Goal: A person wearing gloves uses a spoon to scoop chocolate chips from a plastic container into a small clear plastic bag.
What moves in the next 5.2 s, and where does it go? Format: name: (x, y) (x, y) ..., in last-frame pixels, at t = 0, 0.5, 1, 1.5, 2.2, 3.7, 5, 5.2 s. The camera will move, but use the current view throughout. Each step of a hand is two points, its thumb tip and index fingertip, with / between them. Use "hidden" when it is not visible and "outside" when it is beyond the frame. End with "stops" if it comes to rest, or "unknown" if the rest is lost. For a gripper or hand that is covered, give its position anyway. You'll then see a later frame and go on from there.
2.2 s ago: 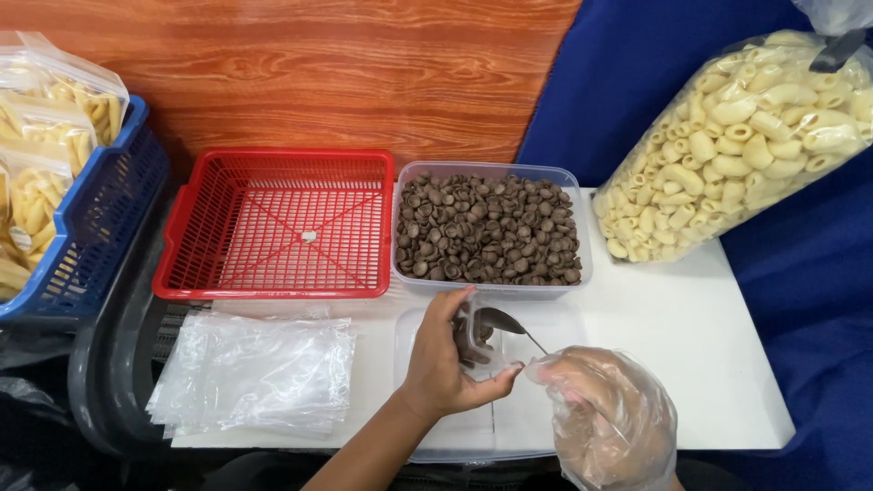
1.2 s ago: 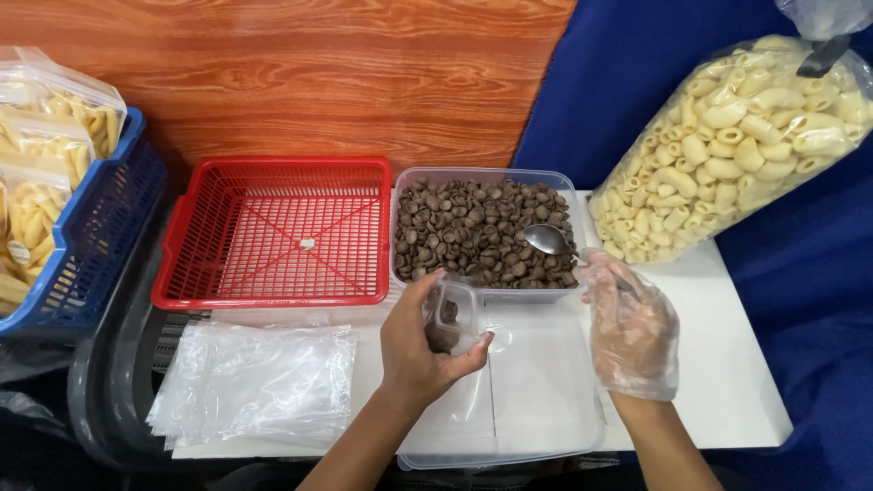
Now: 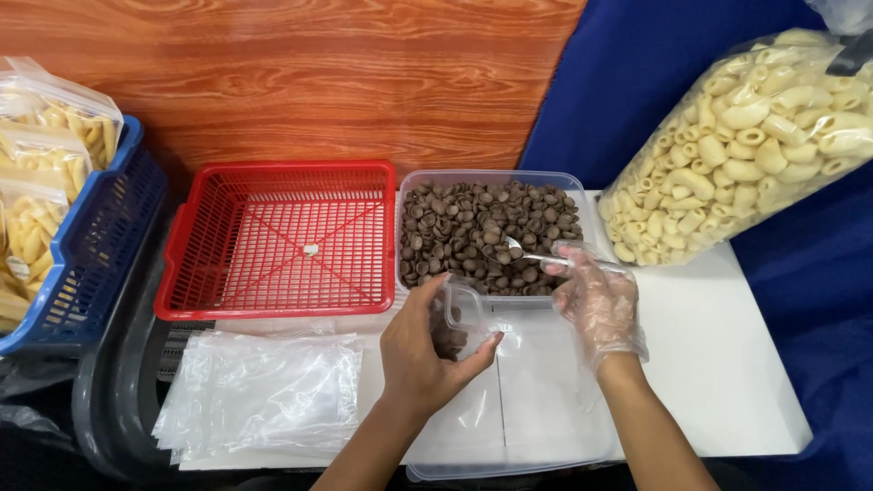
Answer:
metal spoon: (543, 258) (569, 280) (546, 321) (546, 347) (526, 365) (605, 265) (570, 274) (570, 277)
small clear zip bag of chocolate chips: (458, 325) (471, 325) (491, 341) (479, 343) (476, 344) (472, 340) (473, 323) (475, 321)
left hand: (498, 334)/(449, 280) (511, 337)/(463, 280) (530, 360)/(481, 295) (516, 357)/(464, 299) (512, 358)/(458, 303) (508, 350)/(461, 295) (508, 332)/(464, 278) (509, 330)/(465, 275)
right hand: (574, 249)/(556, 250) (620, 269)/(609, 278) (583, 324)/(562, 315) (597, 378)/(568, 369) (551, 403)/(538, 386) (626, 282)/(628, 269) (615, 267)/(597, 272) (615, 272)/(596, 277)

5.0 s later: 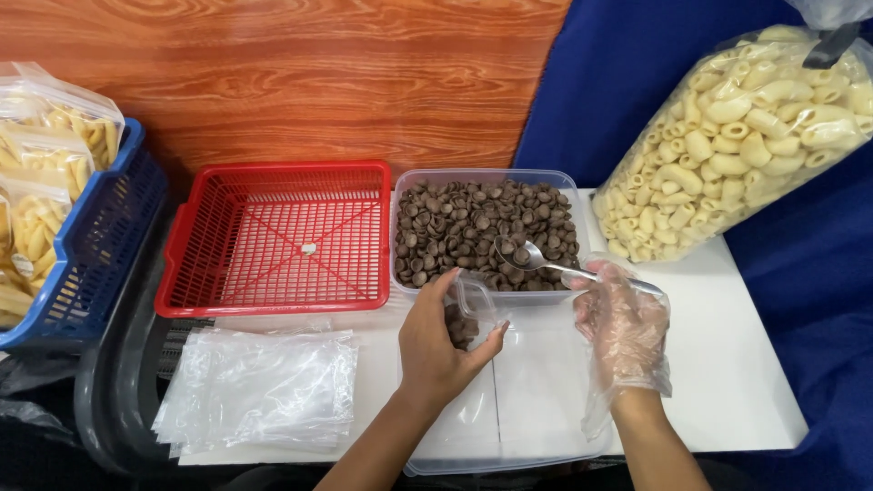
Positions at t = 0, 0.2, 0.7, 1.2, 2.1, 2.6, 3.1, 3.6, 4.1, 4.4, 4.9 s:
metal spoon: (562, 269) (562, 272) (514, 330) (507, 350) (524, 328) (565, 295) (526, 274) (558, 271) (533, 314) (570, 286) (530, 272)
small clear zip bag of chocolate chips: (467, 318) (468, 316) (475, 329) (476, 347) (474, 337) (464, 337) (462, 336) (461, 327) (475, 328) (461, 325) (454, 324)
left hand: (501, 327)/(458, 273) (502, 324)/(458, 270) (509, 344)/(461, 284) (530, 372)/(473, 304) (508, 350)/(463, 289) (500, 351)/(447, 290) (500, 348)/(449, 288) (501, 333)/(451, 278) (511, 340)/(459, 282) (502, 336)/(443, 281) (497, 332)/(435, 282)
right hand: (605, 261)/(589, 267) (605, 266)/(588, 271) (561, 354)/(547, 328) (548, 366)/(528, 362) (539, 342)/(527, 333) (633, 362)/(596, 311) (551, 279)/(539, 279) (598, 268)/(585, 269) (590, 325)/(554, 332) (605, 393)/(621, 320) (541, 285)/(574, 258)

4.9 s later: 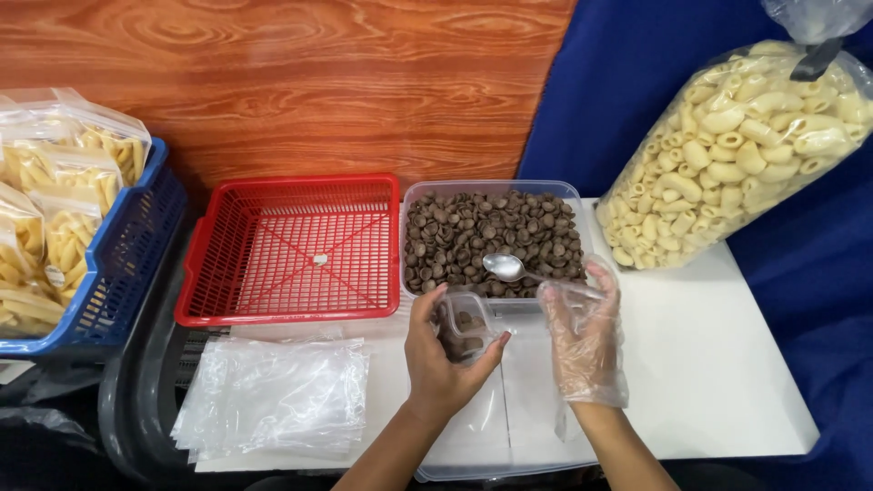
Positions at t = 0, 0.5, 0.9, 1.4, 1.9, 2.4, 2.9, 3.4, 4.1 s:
metal spoon: (537, 278) (532, 281) (551, 266) (516, 276) (546, 273) (537, 307) (554, 271) (521, 272) (539, 277)
right hand: (548, 290)/(580, 264) (575, 284)/(552, 278) (589, 287)/(572, 274) (554, 289)/(530, 283) (608, 273)/(578, 278) (593, 325)/(575, 321) (597, 311)/(581, 293) (538, 326)/(535, 295) (589, 281)/(558, 285)

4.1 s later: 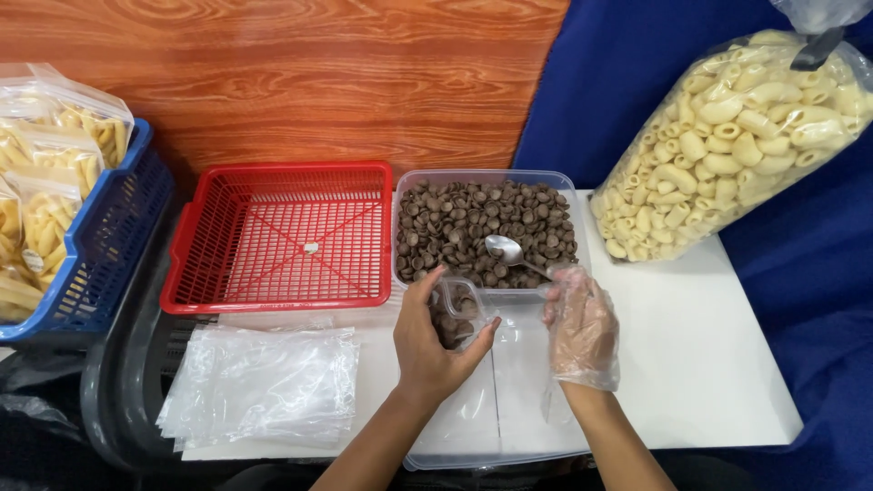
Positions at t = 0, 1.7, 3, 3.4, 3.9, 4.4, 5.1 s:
small clear zip bag of chocolate chips: (457, 315) (463, 326) (470, 349) (468, 345) (471, 350) (467, 367) (463, 340)
left hand: (494, 321)/(439, 271) (513, 353)/(456, 277) (503, 346)/(489, 341) (499, 337)/(487, 333) (501, 339)/(484, 338) (492, 326)/(472, 355) (501, 350)/(492, 321)
right hand: (582, 272)/(551, 276) (592, 342)/(573, 314) (505, 320)/(483, 308) (499, 332)/(496, 312) (502, 332)/(534, 300) (505, 329)/(494, 296) (528, 318)/(520, 269)

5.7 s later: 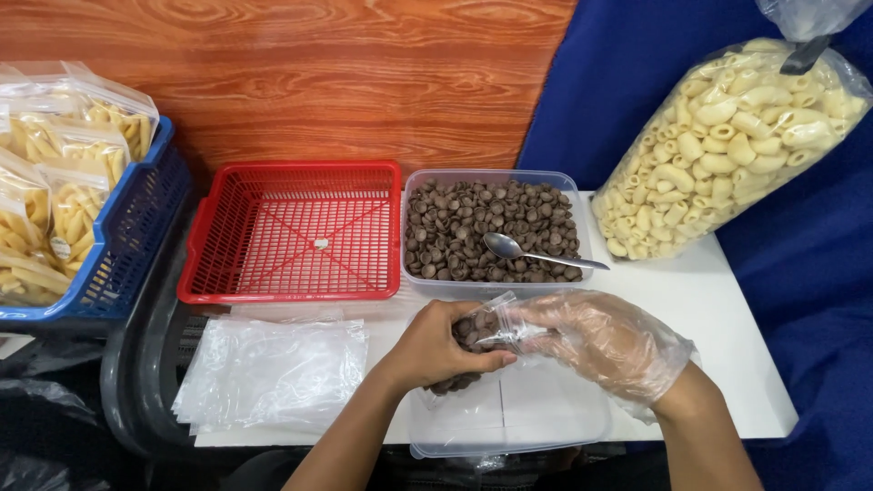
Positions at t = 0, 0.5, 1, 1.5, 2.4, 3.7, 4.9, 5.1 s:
small clear zip bag of chocolate chips: (476, 340) (469, 335) (470, 335) (477, 325) (470, 320) (469, 314) (465, 328) (466, 330)
left hand: (513, 360)/(489, 349) (503, 351)/(491, 339) (503, 356)/(478, 345) (504, 350)/(484, 326) (500, 343)/(481, 310) (500, 334)/(477, 305) (498, 341)/(480, 330) (500, 348)/(488, 330)
right hand: (523, 346)/(501, 316) (528, 343)/(501, 312) (522, 346)/(501, 313) (522, 282)/(520, 273) (519, 314)/(510, 308) (533, 249)/(529, 244) (524, 332)/(503, 309) (546, 323)/(525, 323)

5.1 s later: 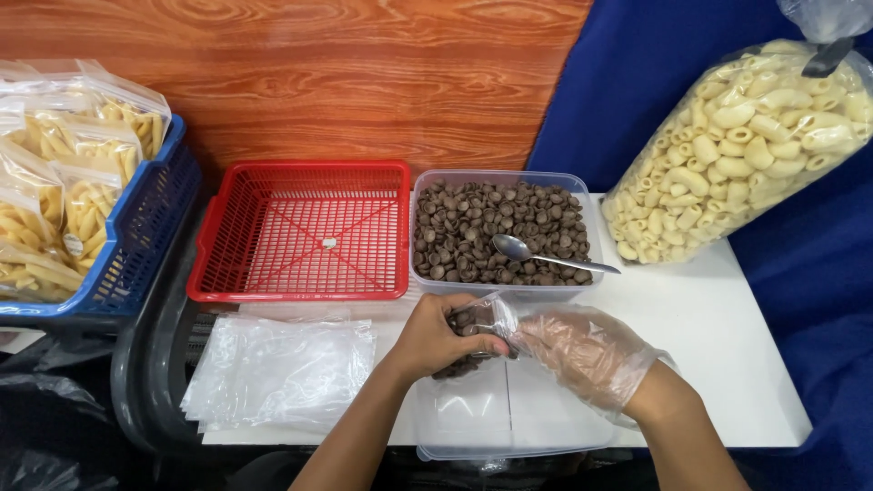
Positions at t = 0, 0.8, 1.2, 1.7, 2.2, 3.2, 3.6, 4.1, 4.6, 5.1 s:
small clear zip bag of chocolate chips: (473, 331) (473, 327) (475, 314) (449, 288) (435, 287) (447, 288) (451, 287) (454, 286) hidden hidden
left hand: (508, 351)/(495, 332) (509, 323)/(492, 311) (508, 315)/(484, 294) (481, 277)/(459, 277) (462, 275)/(441, 274) (474, 288)/(445, 287) (476, 287)/(448, 284) (479, 293)/(452, 289) outside outside
right hand: (554, 325)/(532, 326) (508, 272)/(507, 307) (540, 243)/(536, 233) (532, 263)/(519, 254) (483, 359)/(476, 325) (475, 337)/(464, 313) (502, 304)/(495, 294) (506, 308)/(505, 302) (493, 299)/(474, 274) (502, 306)/(504, 310)

